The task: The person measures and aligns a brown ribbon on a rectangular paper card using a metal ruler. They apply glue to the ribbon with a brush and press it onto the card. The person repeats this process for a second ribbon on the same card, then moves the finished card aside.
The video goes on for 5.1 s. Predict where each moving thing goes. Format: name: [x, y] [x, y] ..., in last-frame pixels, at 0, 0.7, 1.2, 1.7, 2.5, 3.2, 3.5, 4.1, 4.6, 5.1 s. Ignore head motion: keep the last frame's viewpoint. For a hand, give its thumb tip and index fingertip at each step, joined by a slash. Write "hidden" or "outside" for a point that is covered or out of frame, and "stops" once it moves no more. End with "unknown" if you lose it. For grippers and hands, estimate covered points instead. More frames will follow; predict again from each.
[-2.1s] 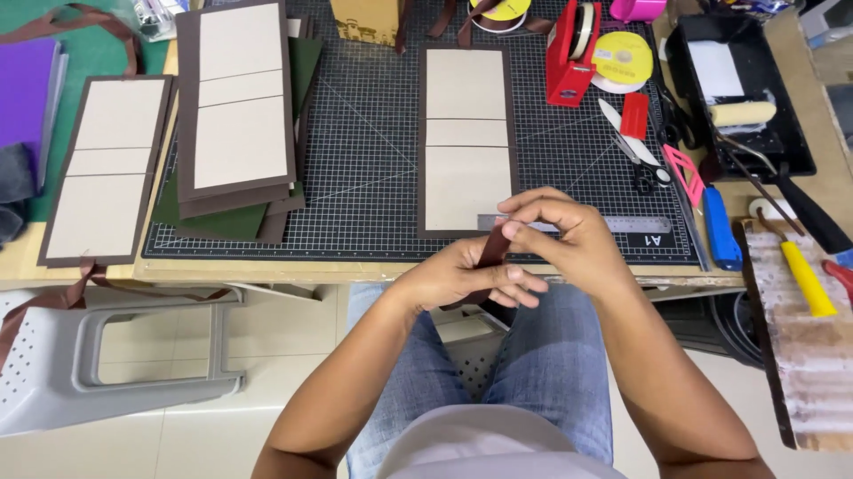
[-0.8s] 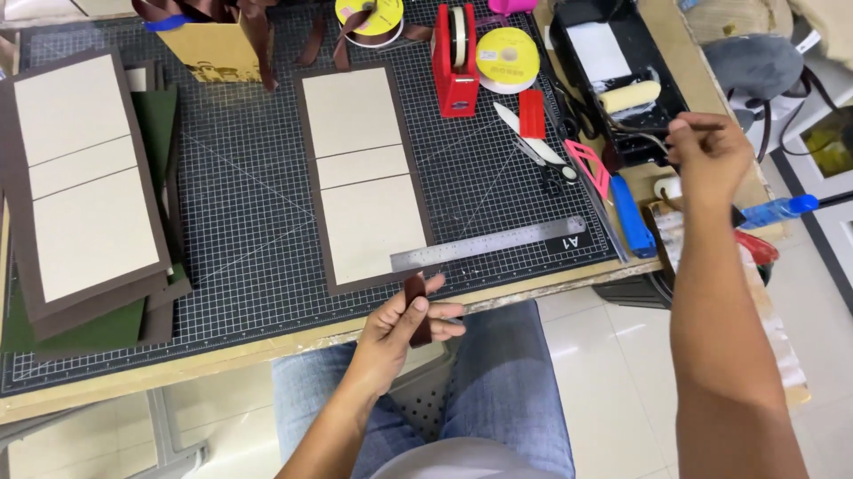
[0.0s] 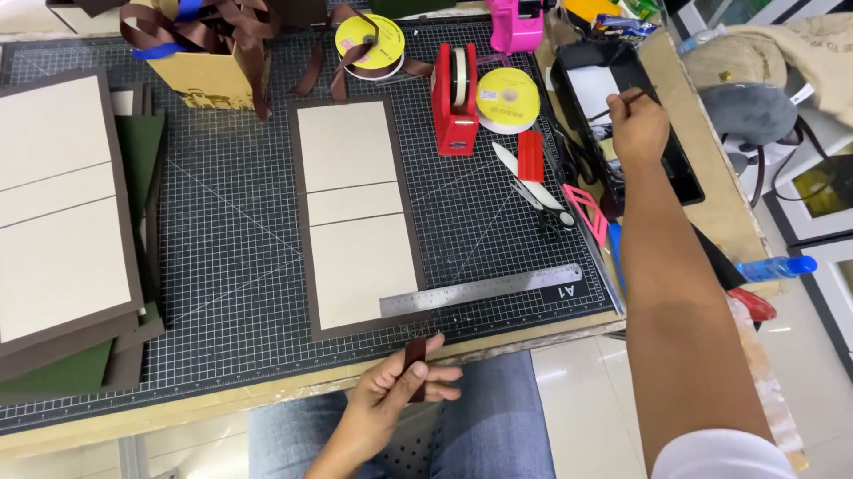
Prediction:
brown ribbon strip: [414, 366] [402, 376] [380, 379] [362, 384] [350, 399] stops
thin long-handled glue brush: [618, 108] [655, 107] [669, 111] [494, 467] outside outside outside outside outside outside
left hand: [423, 369]/[441, 337] [407, 374]/[429, 342] [387, 377]/[405, 340] [370, 391]/[376, 351] [364, 405]/[360, 353] [363, 411]/[356, 357] [363, 404]/[368, 364] [359, 403]/[369, 367] [357, 402]/[371, 373] [357, 403]/[372, 374]
right hand: [617, 93]/[619, 104] [651, 94]/[653, 102] [673, 96]/[656, 106] [475, 383]/[461, 372] [366, 409]/[369, 407] [368, 399]/[370, 399] [378, 394]/[383, 394] [384, 396]/[388, 400] [386, 405]/[391, 405] [387, 407]/[390, 409]

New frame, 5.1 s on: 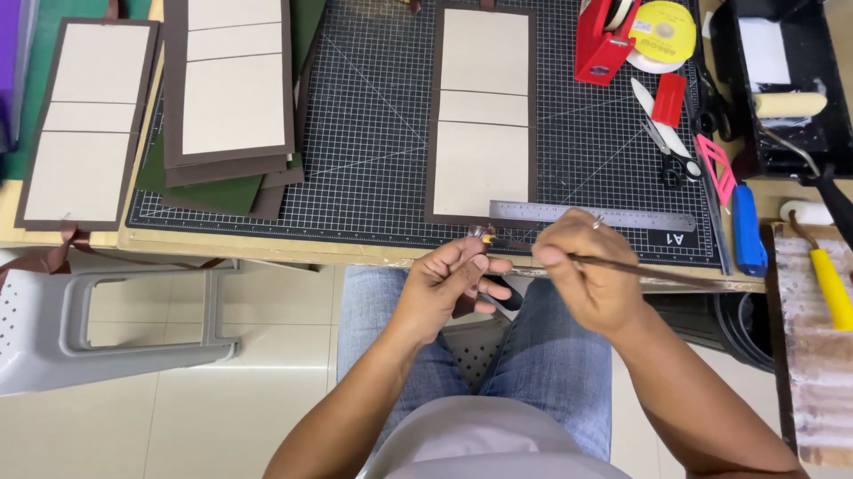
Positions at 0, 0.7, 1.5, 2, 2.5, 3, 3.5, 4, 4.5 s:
brown ribbon strip: [471, 255] [476, 256] [475, 253] [477, 257] [479, 255] [484, 249] [492, 246] [520, 268] [494, 297]
thin long-handled glue brush: [597, 262] [601, 247] [576, 242] [581, 246] [596, 244] outside [807, 184] [799, 191] [799, 191]
left hand: [482, 261]/[494, 245] [486, 264]/[493, 241] [486, 266]/[489, 231] [486, 264]/[491, 230] [488, 263]/[496, 239] [491, 263]/[483, 215] [499, 256]/[476, 204] [520, 293]/[491, 210] [497, 318]/[471, 223]
right hand: [543, 242]/[537, 251] [540, 236]/[535, 248] [525, 231]/[520, 242] [531, 233]/[526, 245] [547, 232]/[544, 244] outside/[837, 187] [761, 180]/[784, 185] [535, 275]/[522, 255] [490, 309]/[482, 298]

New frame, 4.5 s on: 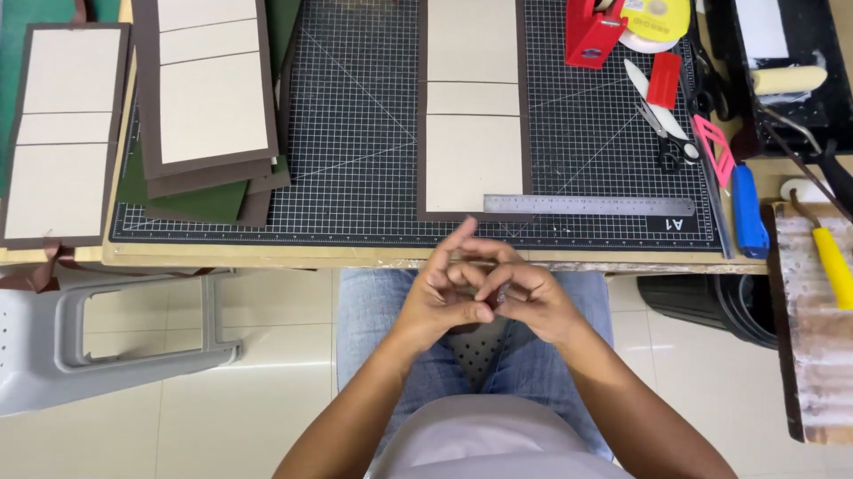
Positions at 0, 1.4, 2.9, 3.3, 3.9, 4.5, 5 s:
brown ribbon strip: [490, 295] [476, 244] [477, 245] [477, 247] [477, 247] [475, 245] [474, 236]
left hand: [495, 316]/[464, 218] [449, 223]/[437, 185] [469, 223]/[462, 181] [469, 222]/[462, 181] [459, 247]/[457, 209] [476, 274]/[477, 236] [490, 270]/[494, 231]
right hand: [487, 307]/[478, 296] [477, 230]/[479, 239] [478, 232]/[482, 239] [482, 262]/[495, 253] [513, 270]/[509, 262] [495, 219]/[483, 211] [521, 213]/[505, 207]

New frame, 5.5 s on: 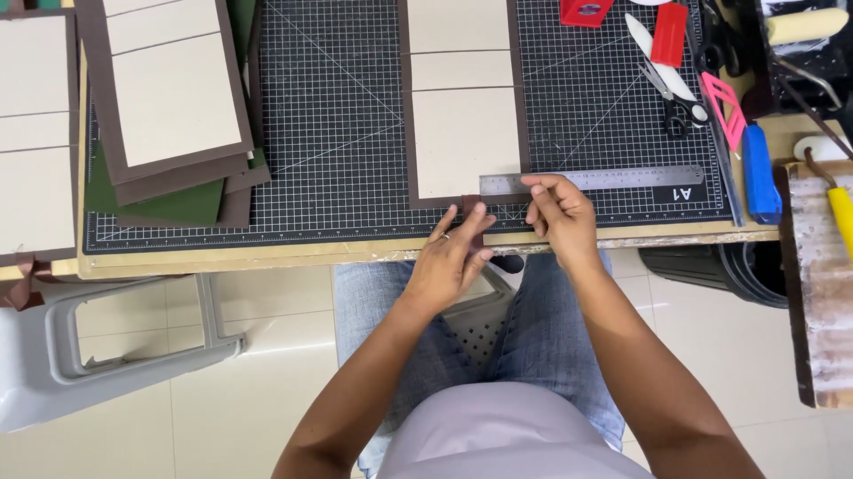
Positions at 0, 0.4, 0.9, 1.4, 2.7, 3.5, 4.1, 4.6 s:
metal ruler: [593, 180] [593, 180] [593, 180] [593, 180] [594, 143] [595, 150] stops
left hand: [488, 252]/[481, 205] [479, 249]/[461, 198] [437, 227]/[397, 183] [439, 225]/[401, 182] [426, 213]/[397, 170] [474, 207]/[461, 127] [454, 201]/[403, 141] [455, 201]/[410, 144]
right hand: [539, 187]/[524, 181] [617, 111]/[611, 102] outside outside [580, 155]/[587, 127] [490, 240]/[484, 200] [481, 208]/[480, 192] [485, 193]/[488, 190]

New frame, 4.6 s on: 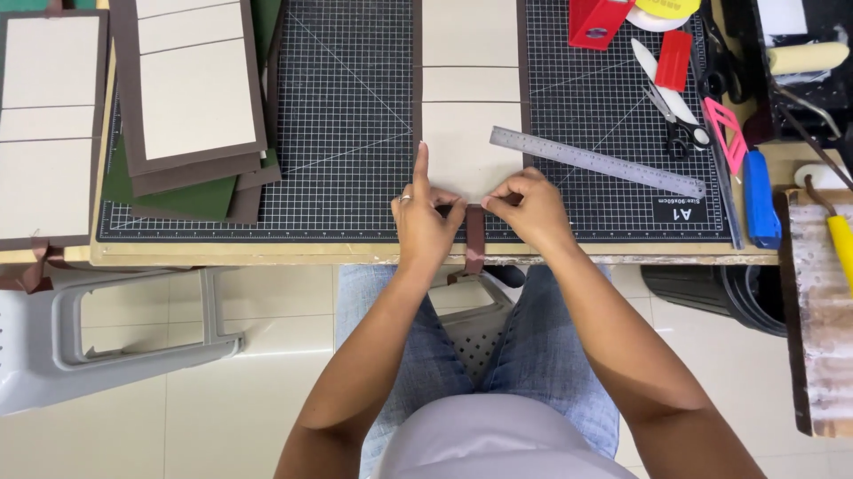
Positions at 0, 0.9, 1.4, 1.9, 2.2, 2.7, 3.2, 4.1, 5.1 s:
brown card with cream panels: [471, 90] [471, 90] [471, 90] [471, 90] [471, 90] [471, 90] [471, 90] [471, 90] [513, 113]
metal ruler: [597, 161] [597, 161] [597, 161] [597, 161] [597, 161] [597, 161] [599, 162] [639, 143] [639, 143]
left hand: [459, 205]/[419, 148] [462, 208]/[429, 148] [457, 211]/[405, 145] [461, 202]/[403, 149] [448, 200]/[402, 151] [453, 197]/[401, 151] [451, 217]/[400, 155] [447, 211]/[403, 156] [493, 253]/[496, 198]
right hand: [490, 200]/[492, 196] [487, 201]/[489, 196] [487, 203]/[509, 183] [484, 200]/[508, 178] [482, 200]/[507, 176] [494, 200]/[510, 177] [551, 181]/[563, 167] [503, 187]/[533, 154] [517, 124]/[531, 124]

